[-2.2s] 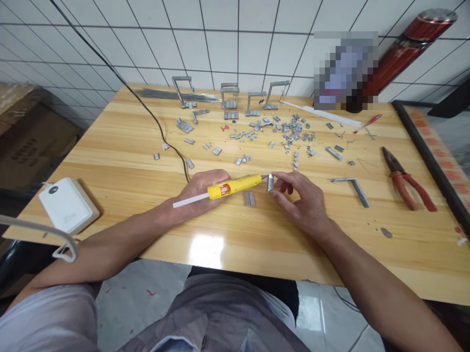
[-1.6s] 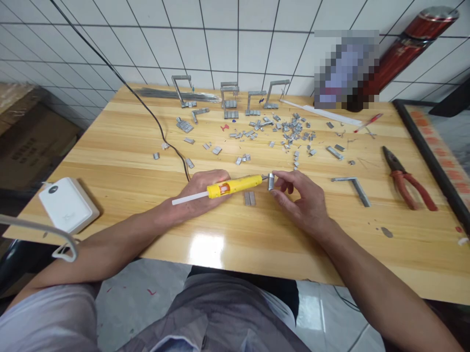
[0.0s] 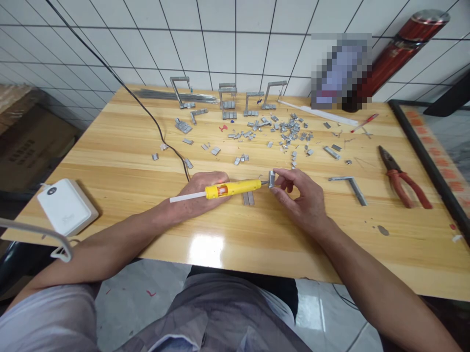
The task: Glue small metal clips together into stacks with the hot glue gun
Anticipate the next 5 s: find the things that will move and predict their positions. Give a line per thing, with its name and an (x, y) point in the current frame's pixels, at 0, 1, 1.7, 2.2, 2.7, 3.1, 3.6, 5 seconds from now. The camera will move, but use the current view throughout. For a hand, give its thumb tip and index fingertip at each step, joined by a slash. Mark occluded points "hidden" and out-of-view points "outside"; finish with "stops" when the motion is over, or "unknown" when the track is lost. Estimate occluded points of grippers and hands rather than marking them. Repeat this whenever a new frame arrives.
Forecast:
yellow hot glue gun: (231, 189) (232, 191) (226, 179) (120, 95) (146, 133) (141, 136) stops
small metal clip: (272, 179) (272, 178) (273, 179) (269, 179) (263, 186) (260, 194) (256, 197) (256, 198)
left hand: (233, 189)/(218, 196) (230, 192)/(219, 198) (227, 182)/(213, 191) (123, 114)/(111, 108) (160, 123)/(147, 123) (247, 208)/(246, 191) (248, 203)/(248, 196) (248, 203)/(248, 195)
right hand: (273, 186)/(270, 171) (273, 186)/(271, 171) (274, 187)/(272, 172) (271, 186)/(268, 173) (264, 192)/(262, 181) (262, 199)/(258, 191) (260, 201)/(254, 192) (260, 202)/(255, 191)

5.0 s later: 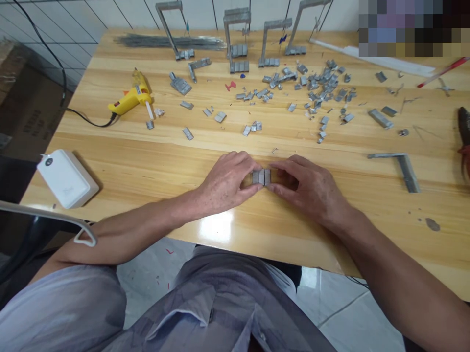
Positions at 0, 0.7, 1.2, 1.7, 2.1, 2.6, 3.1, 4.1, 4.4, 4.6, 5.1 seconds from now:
right hand: (273, 182)/(267, 169) (271, 180)/(265, 175) (273, 180)/(266, 175) (272, 180)/(267, 177) (270, 181)/(266, 180) (271, 183)/(268, 177) (269, 181)/(266, 178) (268, 182)/(265, 177) (274, 177)/(269, 174) (275, 177)/(269, 174) (278, 176)/(273, 175)

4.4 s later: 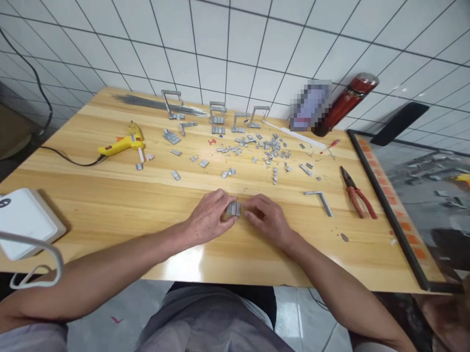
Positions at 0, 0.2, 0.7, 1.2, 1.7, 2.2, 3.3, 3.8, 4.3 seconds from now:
left hand: (233, 214)/(237, 201) (234, 215)/(237, 202) (233, 214)/(236, 205) (232, 214)/(237, 203) (240, 208)/(236, 204) (237, 210)/(243, 205) (238, 209)/(246, 201) (239, 208)/(246, 202) (241, 213)/(238, 207)
right hand: (246, 209)/(242, 207) (247, 209)/(242, 207) (248, 208)/(245, 208) (247, 208)/(243, 209) (241, 224)/(233, 220) (248, 214)/(244, 212) (243, 217)/(243, 220) (245, 214)/(241, 215) (246, 211)/(242, 206)

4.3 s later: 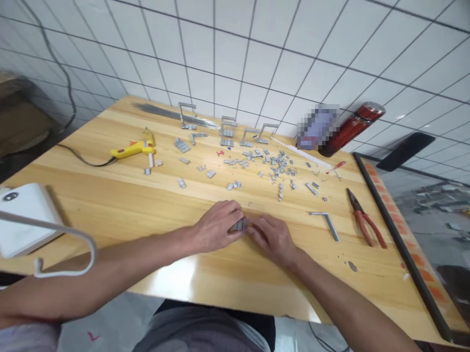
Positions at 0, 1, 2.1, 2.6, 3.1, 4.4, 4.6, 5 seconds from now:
left hand: (243, 230)/(240, 222) (251, 247)/(255, 225) (245, 226)/(244, 226) (230, 193)/(224, 199) (238, 212)/(240, 214) (236, 226)/(238, 218) (235, 225)/(237, 215) (239, 229)/(243, 213)
right hand: (249, 228)/(245, 223) (254, 158)/(243, 169) (241, 174)/(239, 175) (258, 197)/(259, 207) (250, 202)/(249, 203) (262, 201)/(256, 201) (257, 204)/(252, 205) (257, 205)/(252, 207)

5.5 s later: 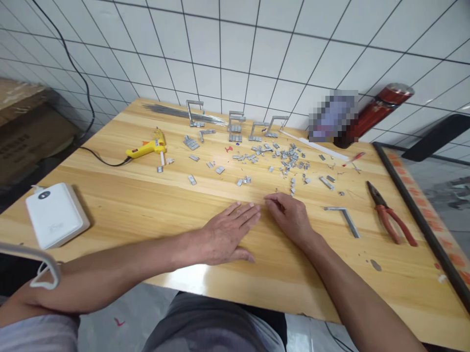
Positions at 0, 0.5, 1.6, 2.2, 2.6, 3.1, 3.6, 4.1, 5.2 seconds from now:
left hand: (254, 262)/(259, 215) (258, 261)/(262, 216) (254, 235)/(253, 209) (251, 227)/(255, 213) (252, 222)/(255, 216) stops
right hand: (269, 200)/(263, 201) (268, 201)/(264, 200) (268, 200)/(264, 200) (268, 200)/(263, 203) (268, 201)/(263, 202) (268, 201)/(262, 203) (267, 201)/(261, 203) (267, 201)/(262, 204) (301, 155)/(302, 156)

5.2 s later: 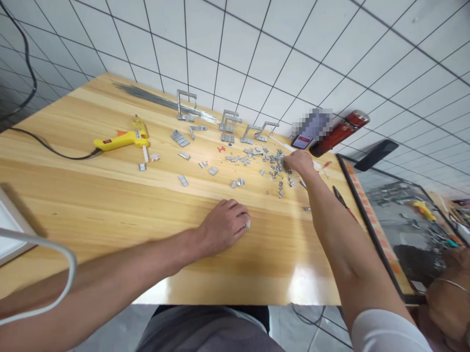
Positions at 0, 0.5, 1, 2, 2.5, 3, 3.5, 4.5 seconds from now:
small metal clip: hidden (287, 191) (260, 222) (254, 216) (255, 218) stops
right hand: (287, 161)/(287, 161) (282, 194)/(286, 197) (256, 218)/(259, 224) (255, 214)/(254, 215) (257, 210)/(258, 219) (259, 224)/(256, 219) stops

